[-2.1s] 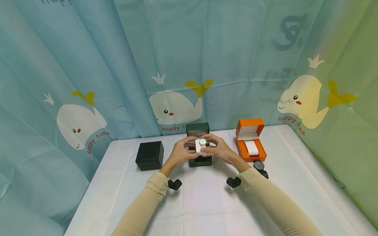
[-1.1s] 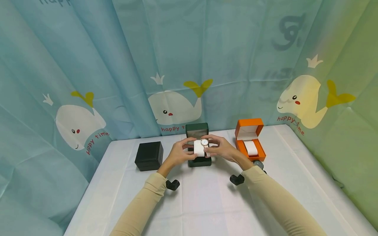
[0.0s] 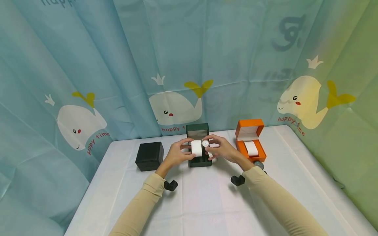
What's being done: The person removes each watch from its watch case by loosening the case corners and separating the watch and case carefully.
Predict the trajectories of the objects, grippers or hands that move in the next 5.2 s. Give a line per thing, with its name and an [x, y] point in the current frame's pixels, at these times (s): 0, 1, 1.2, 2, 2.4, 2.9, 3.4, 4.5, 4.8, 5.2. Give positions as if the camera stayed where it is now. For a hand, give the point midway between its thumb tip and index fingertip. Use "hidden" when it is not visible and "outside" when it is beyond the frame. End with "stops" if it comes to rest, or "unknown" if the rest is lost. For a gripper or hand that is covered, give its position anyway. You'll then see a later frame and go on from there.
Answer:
white wristwatch: [206, 145] [209, 145] [208, 146] [205, 156] [203, 163] [200, 170] [198, 173] [200, 176] stops
right hand: [204, 145] [207, 146] [206, 148] [203, 158] [200, 165] [197, 172] [196, 176] stops

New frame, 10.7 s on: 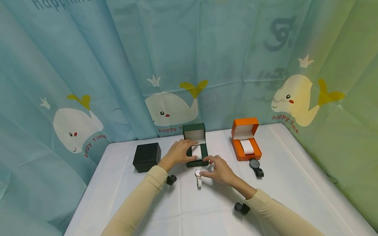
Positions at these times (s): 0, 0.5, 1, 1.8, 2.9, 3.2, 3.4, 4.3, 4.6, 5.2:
left hand: [198, 151] [196, 151] [193, 151] [185, 150] [162, 148] [154, 150] [149, 151] [139, 157] [139, 158] [140, 160]
right hand: [201, 168] [201, 166] [201, 165] [198, 161] [187, 157] [182, 156] [178, 155] [159, 153] [154, 153] [150, 154]

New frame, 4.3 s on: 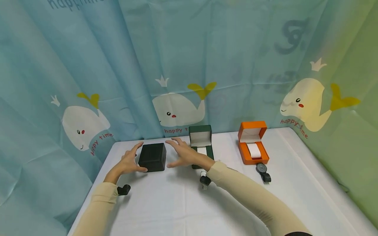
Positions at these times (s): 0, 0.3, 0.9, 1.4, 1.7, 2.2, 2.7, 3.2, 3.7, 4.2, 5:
right hand: [165, 154] [160, 153] [156, 155] [155, 156] [155, 156] [155, 156] [155, 155] [154, 154] [154, 150] [155, 145] [156, 139]

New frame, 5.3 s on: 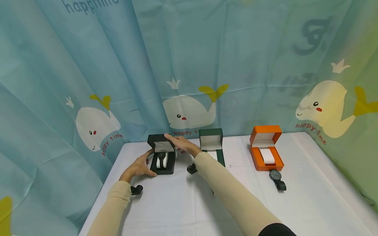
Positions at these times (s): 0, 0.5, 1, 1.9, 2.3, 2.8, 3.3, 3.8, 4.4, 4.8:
right hand: [168, 137] [170, 136] [169, 136] [171, 138] [172, 147] [169, 156] stops

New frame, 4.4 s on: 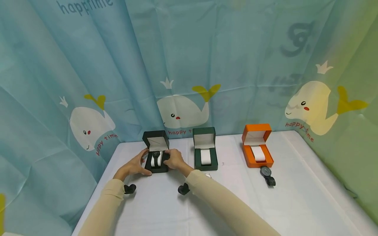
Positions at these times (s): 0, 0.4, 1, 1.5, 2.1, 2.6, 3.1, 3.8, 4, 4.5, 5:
black watch on white cushion: [157, 159] [157, 159] [157, 159] [157, 159] [157, 159] [157, 158] [157, 158] [157, 157] [156, 155] [155, 153] [157, 151]
left hand: [149, 161] [147, 158] [152, 160] [153, 160] [154, 160] [154, 159] [154, 159] [154, 157] [153, 155] [152, 153] [154, 152]

